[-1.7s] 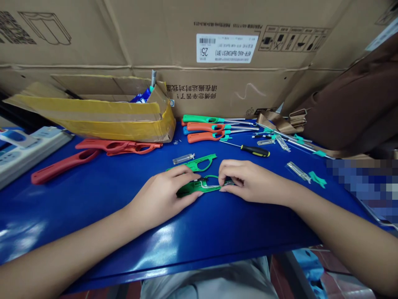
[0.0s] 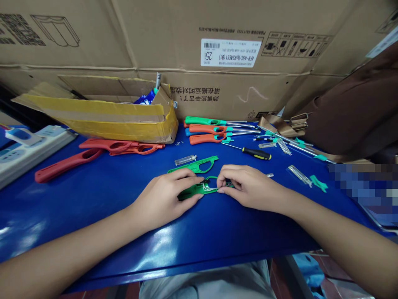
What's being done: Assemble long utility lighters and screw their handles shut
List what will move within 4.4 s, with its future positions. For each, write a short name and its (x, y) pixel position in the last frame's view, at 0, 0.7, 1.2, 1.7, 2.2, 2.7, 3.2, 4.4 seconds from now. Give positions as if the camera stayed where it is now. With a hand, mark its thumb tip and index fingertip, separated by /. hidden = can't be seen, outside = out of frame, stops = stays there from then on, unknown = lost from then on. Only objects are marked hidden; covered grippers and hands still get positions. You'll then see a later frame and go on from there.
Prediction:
teal plastic trigger: hidden hidden hidden hidden hidden (280, 139) (277, 140) (262, 130)
left hand: (200, 193)/(206, 181) (200, 196)/(209, 182) (202, 197)/(209, 176) (204, 200)/(209, 181) (200, 198)/(209, 186) (197, 198)/(204, 189) stops
right hand: (221, 189)/(220, 190) (215, 184)/(208, 182) (218, 183)/(207, 184) (219, 188)/(209, 188) (230, 158)/(224, 156) (277, 142)/(273, 140) (276, 145)/(271, 142) (267, 128)/(267, 133)

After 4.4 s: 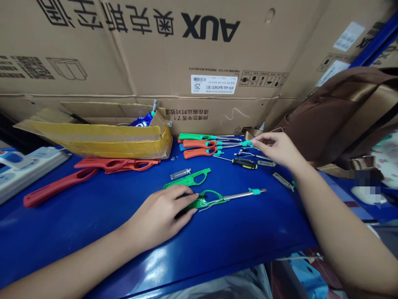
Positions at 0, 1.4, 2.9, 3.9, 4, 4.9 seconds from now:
teal plastic trigger: (247, 144) (212, 191) (210, 202) (208, 202) (209, 205) (209, 195)
left hand: (193, 208)/(201, 199) (201, 208)/(209, 204) (203, 207)/(208, 205) (202, 210)/(207, 208) stops
right hand: (250, 142)/(251, 146) (220, 191)/(223, 196) (215, 198)/(218, 207) (214, 200)/(216, 208) (213, 201)/(215, 208) (216, 195)/(219, 201)

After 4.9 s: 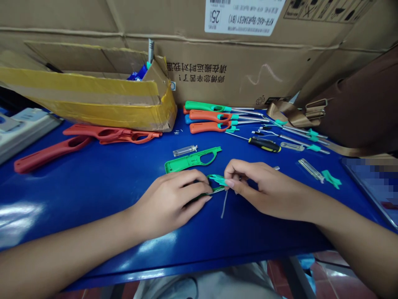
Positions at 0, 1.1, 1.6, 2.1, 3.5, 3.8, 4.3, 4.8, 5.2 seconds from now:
green lighter handle half with metal wand: (208, 190) (203, 187) (203, 186) (202, 186) (202, 183) stops
teal plastic trigger: (218, 179) (218, 191) (218, 191) (217, 186) (215, 173) (215, 174) (214, 176) (214, 173) (210, 175)
left hand: (206, 197)/(215, 196) (205, 193)/(210, 189) (204, 193)/(214, 186) (203, 195)/(211, 190) (198, 190)/(199, 179) (197, 188)/(200, 183) (198, 185)/(202, 186) (203, 190)/(206, 193) (206, 195)/(208, 195)
right hand: (226, 181)/(230, 188) (234, 193)/(223, 192) (232, 196)/(223, 193) (229, 192)/(223, 192) (225, 175)/(224, 178) (226, 175)/(225, 179) (226, 176)/(225, 181) (225, 174)/(224, 179) (220, 179)/(219, 183)

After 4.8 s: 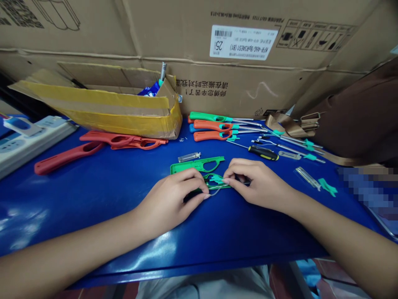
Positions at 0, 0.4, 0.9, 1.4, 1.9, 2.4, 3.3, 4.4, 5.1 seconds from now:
teal plastic trigger: (217, 179) (213, 181) (212, 184) (212, 184) (210, 185) (211, 185) (214, 187) hidden (214, 189)
left hand: (207, 194)/(210, 197) (210, 199)/(211, 198) (200, 186)/(202, 183) (201, 185)/(207, 183) (198, 185)/(207, 185) (199, 186)/(207, 182) (202, 196)/(214, 186) (205, 198)/(214, 190) (205, 198)/(215, 186)
right hand: (227, 179)/(226, 184) (223, 184)/(221, 188) (223, 185)/(221, 189) (222, 186)/(224, 192) (222, 187)/(220, 193) (224, 186)/(221, 194) (225, 190)/(225, 191) (214, 193)/(214, 195) (224, 188)/(224, 193)

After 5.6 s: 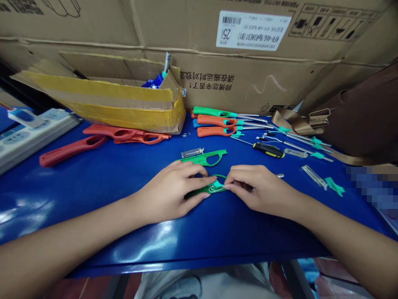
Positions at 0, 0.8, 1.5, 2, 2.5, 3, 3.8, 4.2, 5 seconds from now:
green lighter handle half with metal wand: (208, 189) (208, 189) (209, 185) (209, 185) (209, 183) (211, 178) (212, 181) stops
teal plastic trigger: (217, 184) (216, 186) (217, 180) (217, 179) (219, 177) (219, 175) (219, 179) stops
left hand: (207, 194)/(218, 183) (207, 195)/(216, 184) (213, 194)/(215, 182) (209, 193)/(212, 183) (209, 192)/(210, 181) (206, 188)/(212, 177) (202, 192)/(217, 185) (207, 182)/(211, 175) (200, 159)/(195, 156)
right hand: (228, 185)/(229, 192) (226, 189)/(225, 196) (219, 184)/(221, 181) (220, 182)/(224, 182) (222, 180)/(226, 182) (226, 189)/(223, 177) (232, 182)/(222, 177) (232, 182)/(225, 179) (230, 184)/(232, 185)

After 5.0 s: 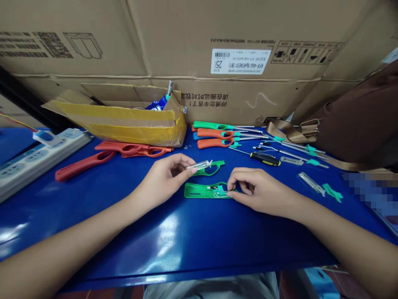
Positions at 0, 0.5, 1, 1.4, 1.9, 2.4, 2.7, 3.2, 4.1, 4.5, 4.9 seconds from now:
green lighter handle half with metal wand: (210, 192) (214, 192) (214, 192) (214, 192) (214, 192) (214, 192) (214, 192) (214, 192) (217, 191) stops
clear lighter fuel tank: (199, 166) (210, 182) (210, 182) (210, 183) (210, 183) (211, 184) stops
left hand: (200, 169)/(196, 167) (209, 184)/(211, 184) (212, 185)/(211, 184) (211, 186)/(211, 184) (210, 187)/(210, 185) (210, 188)/(211, 186) (212, 188)/(212, 186) (213, 185)/(213, 184) stops
right hand: (230, 193)/(231, 194) (223, 185)/(224, 186) (224, 182)/(227, 186) (225, 182)/(228, 187) (225, 183)/(227, 187) (223, 183)/(224, 187) (223, 184)/(224, 186) (223, 181)/(223, 184) stops

